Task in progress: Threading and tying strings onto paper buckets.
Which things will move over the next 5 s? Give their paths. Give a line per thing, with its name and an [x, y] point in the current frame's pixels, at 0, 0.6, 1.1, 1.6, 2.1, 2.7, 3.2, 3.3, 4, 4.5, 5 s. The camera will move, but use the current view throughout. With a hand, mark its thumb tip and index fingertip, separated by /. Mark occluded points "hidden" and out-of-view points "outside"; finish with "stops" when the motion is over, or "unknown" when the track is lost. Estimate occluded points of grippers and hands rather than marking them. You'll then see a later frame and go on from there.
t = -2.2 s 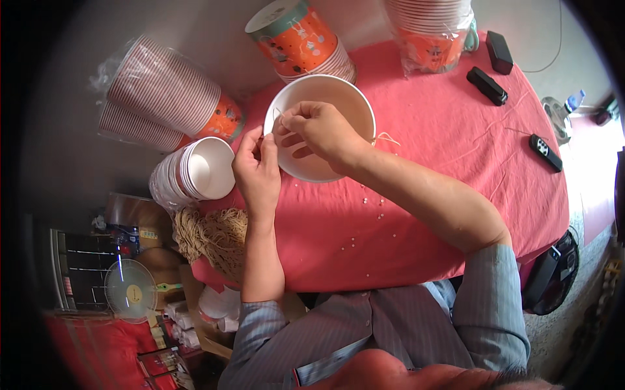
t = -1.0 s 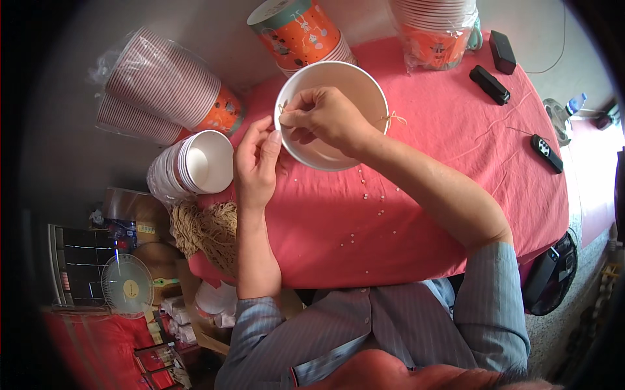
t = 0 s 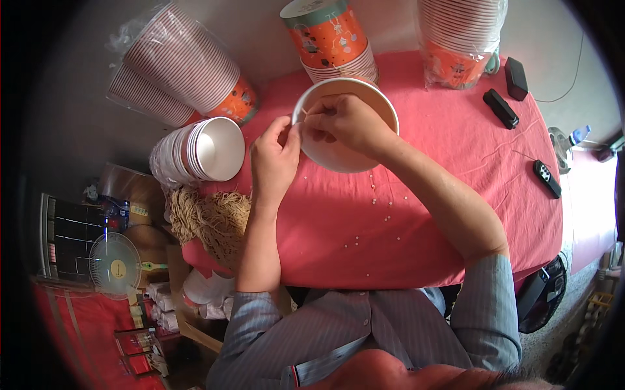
orange paper bucket: [346, 125] [344, 122] [348, 122] [355, 122] [353, 108] [333, 114] [336, 158] [342, 151] [340, 160] [343, 159] [338, 149]
piece of tan twine: [305, 114] [303, 118] [306, 117] [305, 113] [386, 111] [257, 122] [289, 122] [288, 123] [305, 144] [315, 154] [305, 122]
left hand: [300, 127]/[298, 122] [295, 125]/[293, 126] [300, 124]/[299, 127] [300, 125]/[300, 130] [301, 124]/[302, 112] [245, 125]/[242, 118] [277, 137]/[281, 128] [295, 149]/[296, 140] [297, 146]/[300, 151] [306, 152]/[311, 156] [291, 136]/[298, 141]
right hand: [309, 119]/[309, 124] [313, 119]/[316, 120] [314, 118]/[321, 120] [313, 118]/[315, 118] [313, 118]/[319, 121] [312, 123]/[304, 112] [292, 131]/[294, 138] [291, 129]/[293, 137] [313, 132]/[288, 111] [314, 118]/[296, 101] [317, 145]/[320, 138]

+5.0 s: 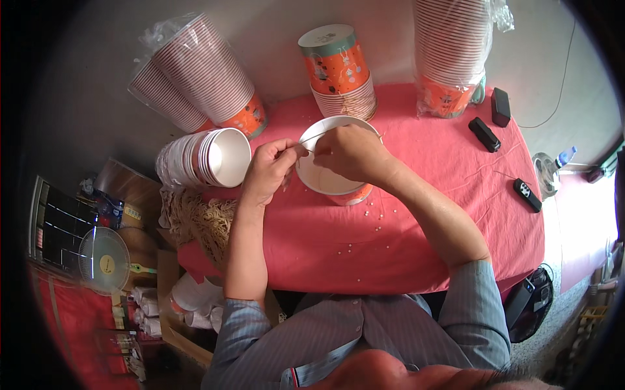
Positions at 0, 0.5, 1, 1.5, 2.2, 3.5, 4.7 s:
piece of tan twine: [312, 138] [316, 144] [304, 164] [310, 153] [309, 156] [316, 157] [316, 161]
left hand: [299, 149]/[305, 154] [297, 152]/[302, 156] [299, 154]/[305, 155] [300, 156]/[308, 156] [298, 156]/[305, 161] [311, 167]/[312, 163] [305, 160]/[306, 160]
right hand: [321, 159]/[324, 154] [325, 128]/[325, 122] [316, 163]/[311, 160] [308, 149]/[306, 149] [318, 148]/[315, 147] [322, 158]/[317, 153] [327, 153]/[321, 146]

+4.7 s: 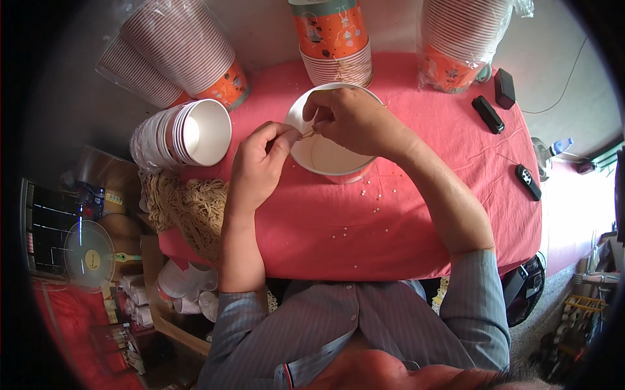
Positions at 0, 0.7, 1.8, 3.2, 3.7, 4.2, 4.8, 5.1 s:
orange paper bucket: [335, 135] [338, 135] [337, 143] [345, 132] [352, 140] [318, 118] [284, 137] [277, 152]
piece of tan twine: [308, 135] [305, 141] [308, 121] [303, 108] [303, 113] [300, 120] [272, 102] [267, 109]
left hand: [295, 133]/[296, 133] [288, 132]/[296, 140] [304, 130]/[302, 118] [288, 125]/[292, 121] [296, 132]/[302, 128] [281, 138]/[277, 130] [234, 114]/[233, 114] [245, 110]/[246, 113]
right hand: [321, 124]/[314, 116] [324, 128]/[314, 123] [321, 115]/[305, 109] [322, 97]/[306, 93] [328, 94]/[313, 94] [328, 112]/[313, 107] [314, 126]/[318, 112] [302, 171]/[293, 119]

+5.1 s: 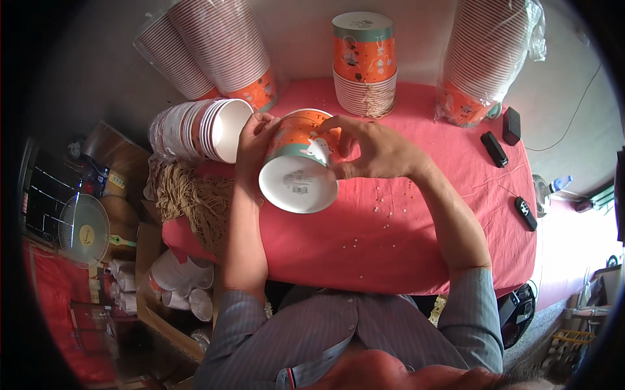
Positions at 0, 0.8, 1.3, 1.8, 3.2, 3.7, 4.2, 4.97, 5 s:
orange paper bucket: [301, 161] [371, 19] [361, 32] [362, 42] stops
orange paper bucket: [230, 130] [230, 130] [230, 130] [230, 130] [247, 116] [314, 132] [311, 140] stops
left hand: [277, 117]/[277, 120] [279, 121]/[276, 119] [282, 122]/[280, 119] [285, 123]/[282, 118] [220, 133]/[209, 126] [189, 177]/[188, 173] [212, 198]/[211, 195] [243, 181]/[240, 176] [252, 184]/[249, 180]
right hand: [329, 180]/[324, 131] [423, 5]/[413, 11] [393, 5]/[390, 19] [390, 17]/[388, 31] [262, 141]/[263, 136] [349, 147]/[345, 146] [343, 153]/[336, 145] [283, 214]/[274, 214] [282, 206]/[273, 210]

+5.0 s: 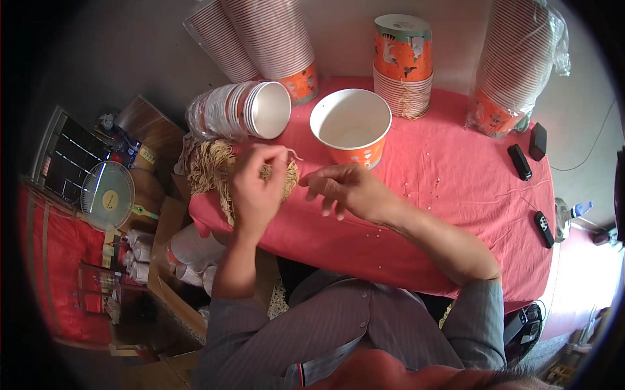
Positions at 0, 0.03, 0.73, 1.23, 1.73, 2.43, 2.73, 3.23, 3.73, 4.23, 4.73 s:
orange paper bucket: [352, 127] [352, 127] [352, 127] [352, 127] [348, 127] [347, 131] [357, 139] [349, 139] [343, 137] [344, 138] [335, 141]
piece of tan twine: [294, 155] [303, 157] [331, 149] [400, 116] [404, 104] [390, 192] [415, 182] [416, 177] [415, 179] [414, 178] [369, 191]
left hand: [283, 156]/[281, 151] [291, 160]/[288, 155] [333, 180]/[333, 173] [337, 150]/[335, 142] [335, 152]/[335, 144] [335, 141]/[338, 131] [325, 141]/[333, 130] [341, 172]/[350, 158] [318, 161]/[317, 156] [313, 140]/[315, 131] [326, 145]/[330, 131]
right hand: [316, 192]/[307, 192] [316, 184]/[306, 188] [332, 152]/[324, 161] [414, 120]/[407, 123] [419, 110]/[414, 109] [390, 115]/[385, 111] [381, 115]/[375, 113] [394, 104]/[391, 103] [392, 104]/[388, 104] [380, 113]/[376, 112] [347, 149]/[341, 135]

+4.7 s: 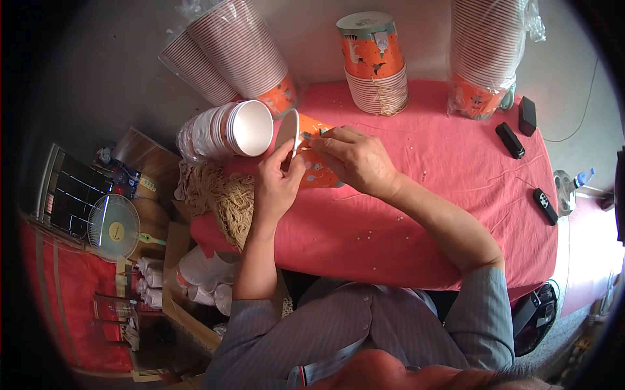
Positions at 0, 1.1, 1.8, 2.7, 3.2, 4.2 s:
orange paper bucket: [311, 151] [313, 144] [301, 143] [301, 146] [297, 145] [296, 146]
piece of tan twine: [350, 195] [375, 191] [370, 192] [371, 192] [371, 187] [325, 150]
left hand: [303, 156]/[305, 142] [312, 158]/[308, 155] [311, 149]/[313, 147] [313, 153]/[305, 167] [311, 165]/[306, 159] [309, 160]/[303, 157]
right hand: [323, 157]/[314, 144] [333, 130]/[330, 130] [327, 153]/[322, 151] [333, 164]/[332, 162] [341, 160]/[340, 155] [331, 154]/[331, 148]

